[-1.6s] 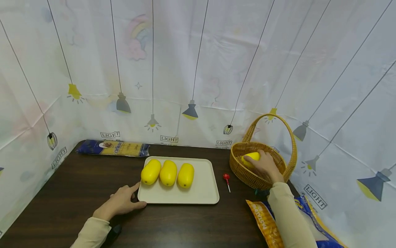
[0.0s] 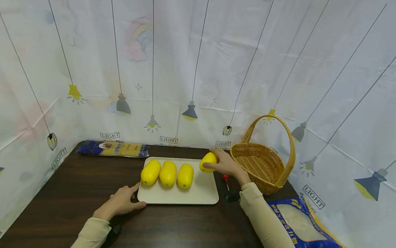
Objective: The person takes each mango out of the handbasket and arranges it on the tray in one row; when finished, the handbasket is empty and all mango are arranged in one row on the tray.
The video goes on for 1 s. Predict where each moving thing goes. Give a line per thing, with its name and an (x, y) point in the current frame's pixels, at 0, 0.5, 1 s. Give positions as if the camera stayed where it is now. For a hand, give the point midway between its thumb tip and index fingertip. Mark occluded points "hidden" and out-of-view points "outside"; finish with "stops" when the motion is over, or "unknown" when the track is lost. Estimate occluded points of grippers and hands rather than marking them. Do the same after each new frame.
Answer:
yellow mango: (209, 163) (204, 170) (201, 176)
right hand: (213, 156) (207, 164) (203, 170)

